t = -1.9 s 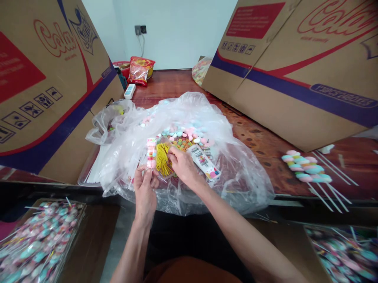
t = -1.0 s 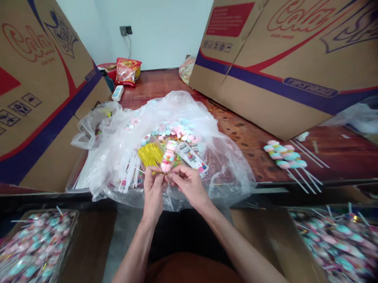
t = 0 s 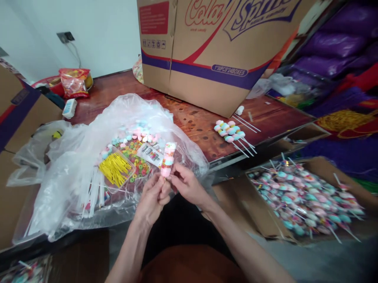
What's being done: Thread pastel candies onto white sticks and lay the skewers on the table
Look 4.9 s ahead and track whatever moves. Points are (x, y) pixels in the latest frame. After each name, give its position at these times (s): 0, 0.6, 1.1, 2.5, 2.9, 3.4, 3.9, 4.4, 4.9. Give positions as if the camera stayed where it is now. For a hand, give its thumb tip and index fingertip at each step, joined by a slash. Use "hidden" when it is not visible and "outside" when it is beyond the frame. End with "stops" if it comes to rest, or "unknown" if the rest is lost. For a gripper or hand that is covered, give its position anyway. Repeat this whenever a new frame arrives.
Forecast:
wrapped pastel candy skewer: (168, 160) (162, 157) (177, 158) hidden hidden hidden hidden hidden hidden
clear printed candy wrapper: hidden hidden hidden hidden (152, 157) (174, 170) (187, 172) (181, 164) (181, 165)
gold twist tie: (167, 178) (167, 176) (178, 174) hidden hidden hidden hidden hidden hidden
bunch of pastel candy skewers: (229, 130) (229, 130) (229, 130) (229, 130) (229, 130) (229, 130) (229, 130) (228, 128) (213, 131)
left hand: (167, 176)/(165, 179) (165, 174)/(162, 175) (169, 168)/(178, 172) (158, 159)/(155, 158) (161, 160)/(158, 164) (167, 169)/(168, 169) (178, 167)/(171, 170) (172, 163)/(162, 170) (172, 163)/(163, 170)
right hand: (166, 176)/(170, 180) (172, 177)/(168, 179) (183, 174)/(178, 180) unknown

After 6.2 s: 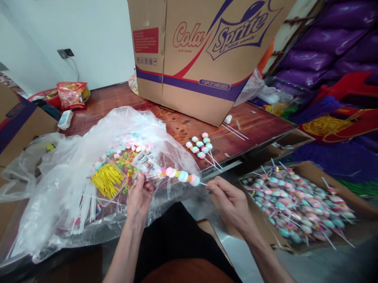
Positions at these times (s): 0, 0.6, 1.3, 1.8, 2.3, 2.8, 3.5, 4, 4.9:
pastel candy skewer: (183, 176) (186, 178) (183, 186) (177, 187) (177, 184) (170, 184) stops
clear printed candy wrapper: (155, 175) (157, 175) (162, 181) (159, 180) (159, 178) (156, 177) (155, 178) (158, 177) (159, 174)
left hand: (145, 170)/(142, 177) (144, 169)/(144, 176) (148, 174)/(146, 177) (148, 173)/(148, 175) (151, 172)/(150, 175) (151, 173)/(152, 175) (154, 175)/(157, 176) (160, 175)/(160, 178) (166, 180)/(167, 180)
right hand: (211, 184)/(207, 193) (215, 184)/(214, 195) (209, 189)/(208, 198) (205, 192)/(201, 198) (202, 189)/(200, 195) (194, 194)/(191, 200) (190, 194)/(193, 205) (191, 200)/(187, 204) (176, 201)/(175, 208)

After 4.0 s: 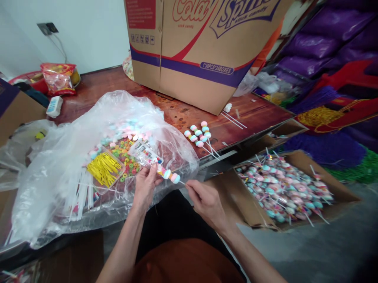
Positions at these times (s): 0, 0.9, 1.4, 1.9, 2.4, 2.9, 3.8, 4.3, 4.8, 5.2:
pastel candy skewer: (168, 174) (166, 174) (163, 172) (159, 173) (158, 172) (155, 171) (156, 170) (152, 170) (150, 163) (151, 161)
left hand: (158, 163)/(158, 166) (165, 167)/(165, 168) (162, 168)/(165, 171) (149, 160)/(155, 162) (152, 164)/(157, 165) (149, 163)/(154, 164) (155, 167)/(157, 166) (150, 165)/(157, 168) (158, 171)/(163, 172) (164, 182)/(165, 194)
right hand: (189, 186)/(185, 190) (174, 188)/(173, 195) (171, 182)/(170, 191) (171, 185)/(169, 193) (168, 184)/(166, 191) (167, 185)/(162, 185) (169, 183)/(166, 180) (167, 187)/(166, 193) (162, 182)/(162, 190) (163, 185)/(164, 195)

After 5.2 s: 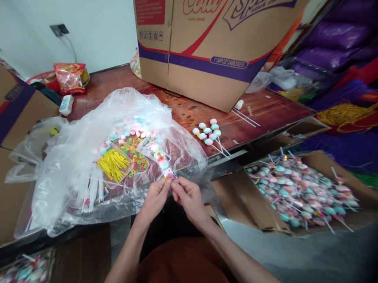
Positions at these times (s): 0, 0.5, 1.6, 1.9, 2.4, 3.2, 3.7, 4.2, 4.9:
pastel candy skewer: (160, 158) (144, 164) (68, 190) (73, 187) (80, 178) (123, 162) (142, 163) (169, 161) (179, 154)
clear printed candy wrapper: (160, 158) (144, 164) (67, 188) (72, 186) (79, 177) (124, 160) (142, 160) (169, 160) (178, 151)
gold twist tie: hidden hidden hidden hidden (109, 157) (122, 180) (141, 181) (162, 177) (179, 171)
left hand: (174, 179)/(174, 191) (156, 172)/(162, 173) (81, 202)/(91, 202) (80, 199)/(88, 204) (85, 192)/(93, 196) (121, 182)/(123, 183) (137, 182)/(138, 185) (161, 176)/(160, 174) (181, 173)/(176, 173)
right hand: (172, 182)/(173, 192) (160, 189)/(161, 198) (116, 174)/(118, 177) (119, 170)/(120, 170) (114, 163)/(113, 166) (124, 180)/(130, 185) (143, 180)/(147, 185) (164, 174)/(164, 178) (183, 176)/(178, 177)

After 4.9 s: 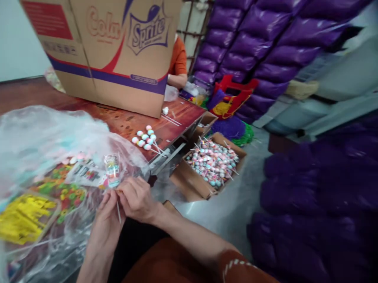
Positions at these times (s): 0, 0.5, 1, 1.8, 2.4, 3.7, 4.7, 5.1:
pastel candy skewer: (113, 171) (160, 172) hidden hidden hidden hidden hidden hidden
pastel candy skewer: hidden hidden hidden (137, 144) (137, 144) (142, 144) (122, 186) (117, 190)
clear printed candy wrapper: (112, 169) (160, 172) hidden hidden hidden hidden hidden hidden
clear printed candy wrapper: hidden hidden hidden (109, 183) (117, 185) (108, 179) (105, 186) (111, 189)
left hand: (119, 190)/(115, 192) (164, 183)/(165, 186) (124, 175)/(124, 172) (104, 186)/(103, 190) (107, 185)/(108, 187) (90, 180)/(91, 186) (93, 186)/(96, 186) (98, 185)/(105, 185)
right hand: (120, 192)/(117, 196) (172, 179)/(167, 186) (199, 165)/(199, 170) (110, 183)/(113, 186) (126, 179)/(134, 191) (154, 150)/(153, 153) (145, 186)/(142, 192) (138, 190)/(135, 196)

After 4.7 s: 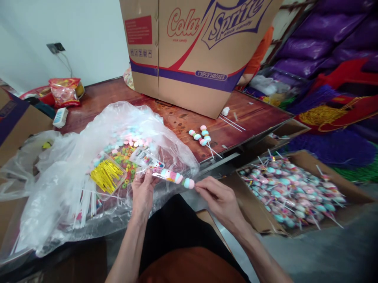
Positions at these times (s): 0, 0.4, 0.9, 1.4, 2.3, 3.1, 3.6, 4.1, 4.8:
pastel candy skewer: (178, 178) (171, 180) (155, 176) (132, 175) (52, 205) (79, 186) (121, 171) (136, 169) (145, 166)
clear printed candy wrapper: (159, 172) (165, 177) (153, 174) (138, 177) (59, 202) (82, 184) (124, 169) (139, 167) (147, 165)
gold twist tie: hidden hidden hidden hidden hidden (103, 183) (121, 189) (137, 187) (146, 184)
left hand: (152, 169)/(152, 170) (157, 170)/(159, 172) (156, 173)/(158, 172) (144, 180)/(150, 180) (68, 215)/(75, 221) (85, 200)/(84, 200) (123, 191)/(121, 191) (134, 186)/(135, 190) (147, 184)/(147, 185)
right hand: (198, 186)/(193, 191) (189, 187)/(185, 191) (177, 191)/(174, 196) (153, 196)/(157, 205) (108, 186)/(111, 187) (107, 184)/(107, 184) (127, 187)/(128, 191) (138, 184)/(143, 188) (148, 182)/(155, 188)

